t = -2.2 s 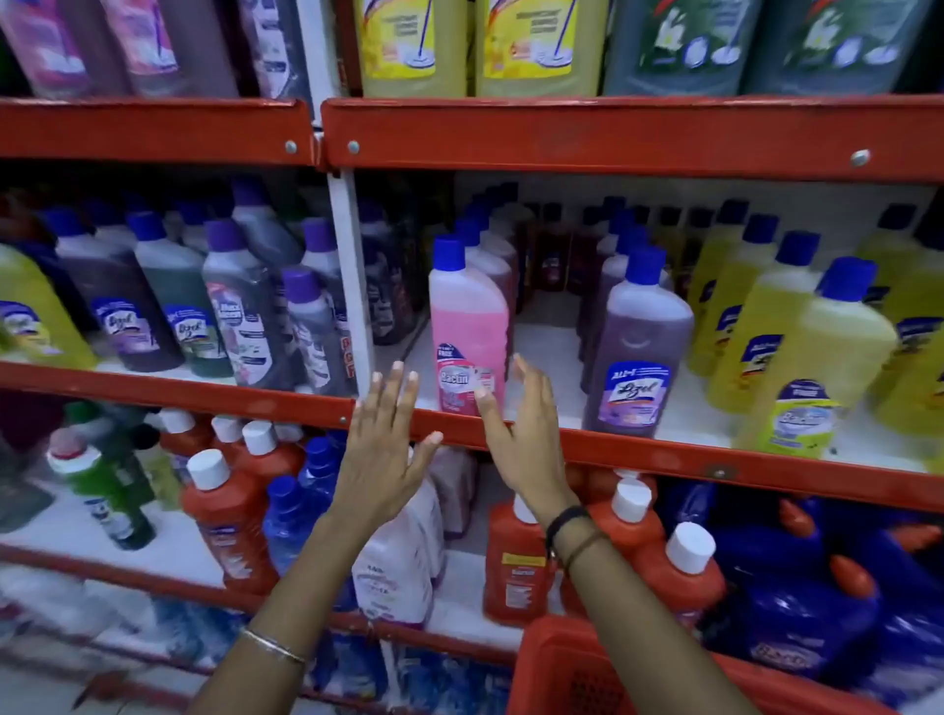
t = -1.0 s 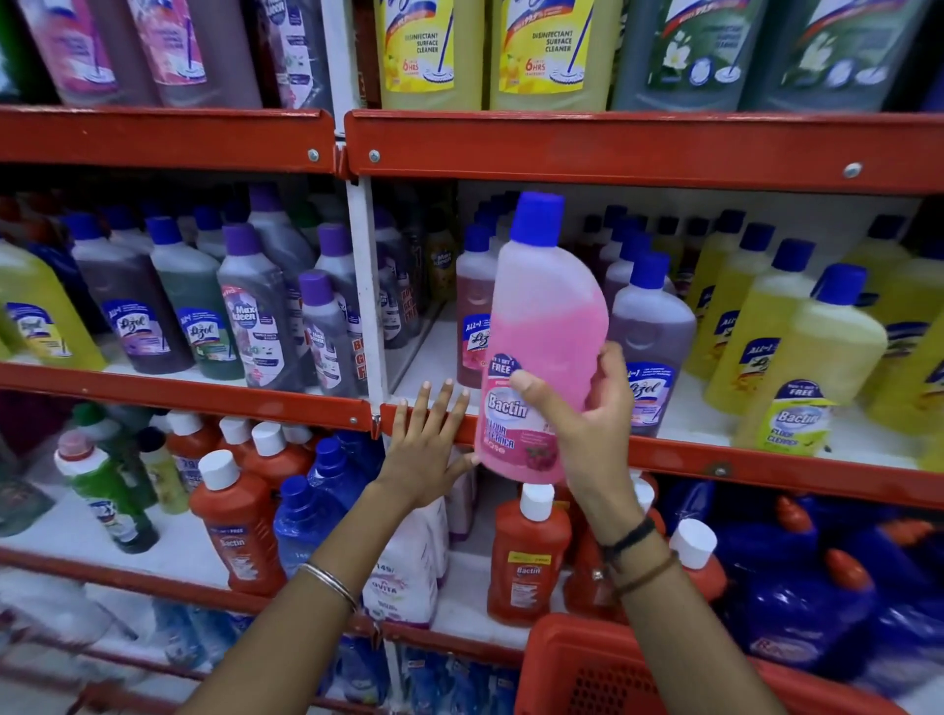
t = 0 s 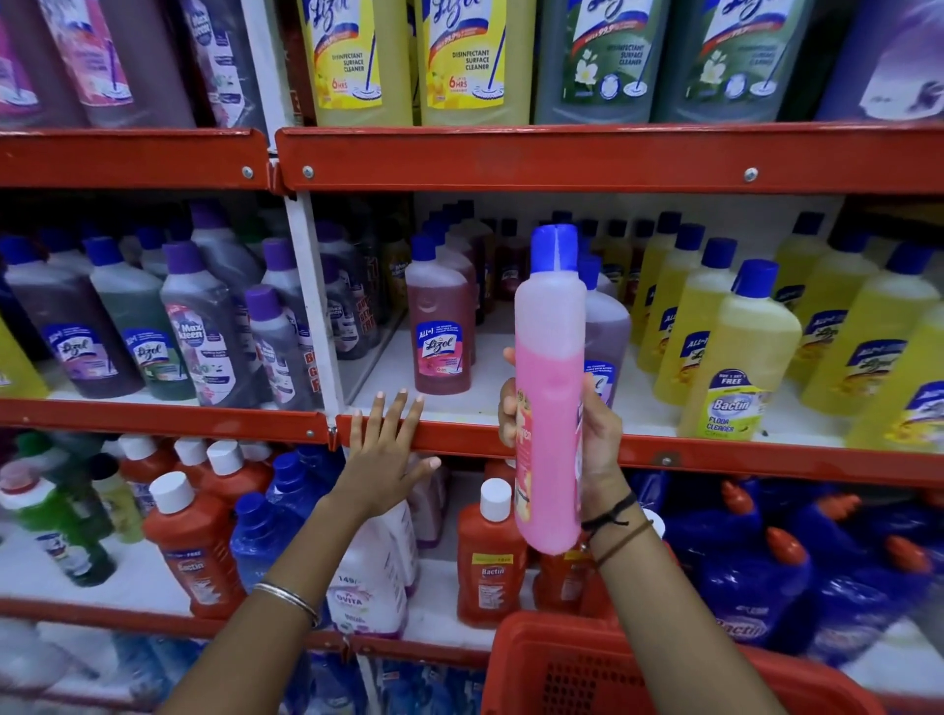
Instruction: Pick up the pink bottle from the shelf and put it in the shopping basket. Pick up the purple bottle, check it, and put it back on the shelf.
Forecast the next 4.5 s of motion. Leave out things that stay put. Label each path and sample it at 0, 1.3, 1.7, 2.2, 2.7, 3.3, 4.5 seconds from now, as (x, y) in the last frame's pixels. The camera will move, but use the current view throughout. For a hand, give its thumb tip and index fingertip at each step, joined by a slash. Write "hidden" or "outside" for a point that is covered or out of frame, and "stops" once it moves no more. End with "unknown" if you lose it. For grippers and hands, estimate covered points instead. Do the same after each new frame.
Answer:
pink Bactin floor cleaner bottle: (550, 395) outside outside stops
purple Lizol bottle: (606, 336) (606, 336) (606, 336) (606, 336) (606, 336) (623, 324) (654, 383)
left hand: (442, 456)/(419, 395) outside/(630, 712) outside (617, 677)/(597, 610) (533, 427)/(519, 381) (528, 457)/(507, 402) (527, 466)/(504, 406)
right hand: (558, 375)/(500, 374) outside outside (660, 645)/(653, 601) (606, 372)/(637, 327) (599, 362)/(645, 341) (682, 394)/(618, 373)

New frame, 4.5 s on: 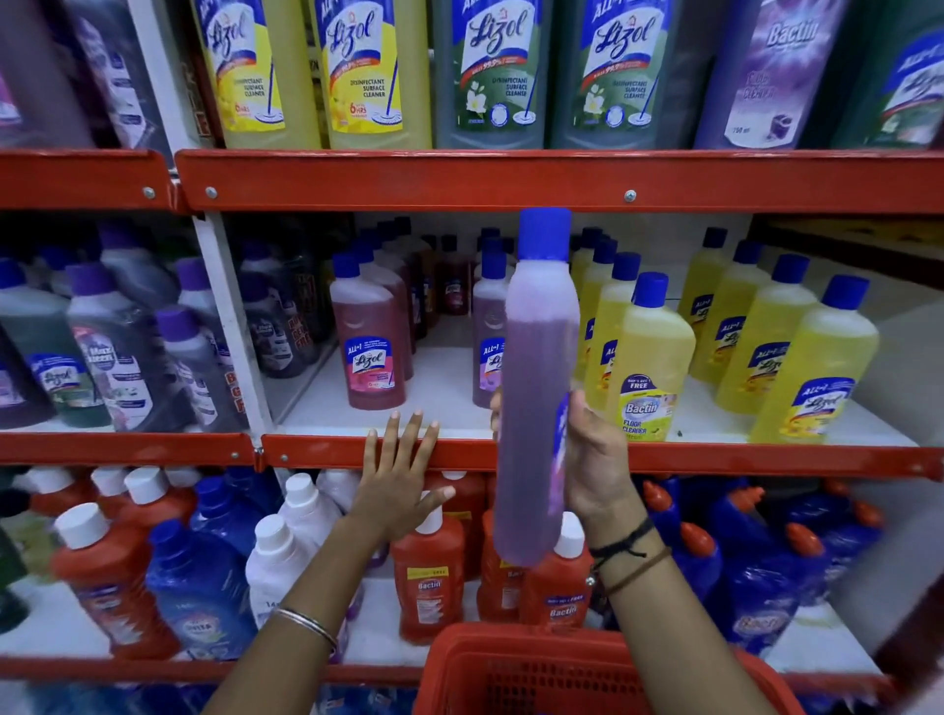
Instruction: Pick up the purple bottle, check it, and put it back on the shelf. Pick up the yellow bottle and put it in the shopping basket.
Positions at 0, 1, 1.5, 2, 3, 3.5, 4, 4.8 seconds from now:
purple Lizol bottle: (535, 391) (510, 359) (506, 366) stops
yellow Bactin floor cleaner bottle: (647, 363) (647, 363) (647, 363) (647, 362) (687, 370) (671, 396) (658, 419) outside
left hand: (453, 477)/(432, 418) (453, 481)/(431, 423) (487, 481)/(453, 420) (483, 474)/(458, 419) (485, 471)/(459, 418) (486, 473)/(459, 419) (493, 477)/(464, 424) outside/(656, 670)
right hand: (555, 400)/(509, 383) (510, 383)/(527, 356) (627, 404)/(652, 384) (644, 398)/(646, 371) (675, 406)/(685, 371) unknown

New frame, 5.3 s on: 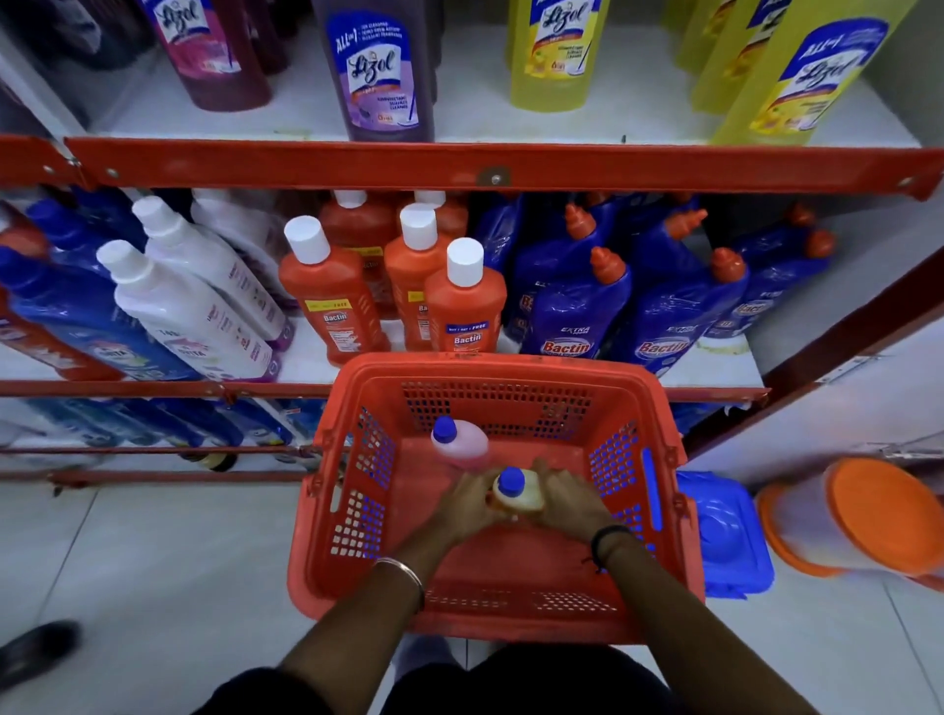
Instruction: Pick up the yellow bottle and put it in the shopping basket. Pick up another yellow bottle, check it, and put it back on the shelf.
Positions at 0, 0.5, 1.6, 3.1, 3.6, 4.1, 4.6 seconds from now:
yellow Lizol bottle: (811, 66) (811, 66) (822, 22) (766, 127) outside (842, 15) (828, 16)
left hand: (522, 519)/(517, 483) (509, 522)/(507, 489) (536, 179)/(518, 110) (536, 172)/(521, 110) (535, 176)/(520, 115) stops
right hand: (523, 513)/(534, 472) (542, 512)/(534, 487) (806, 67)/(841, 14) (877, 61)/(706, 73) (865, 6)/outside (855, 26)/outside (826, 45)/(840, 12)

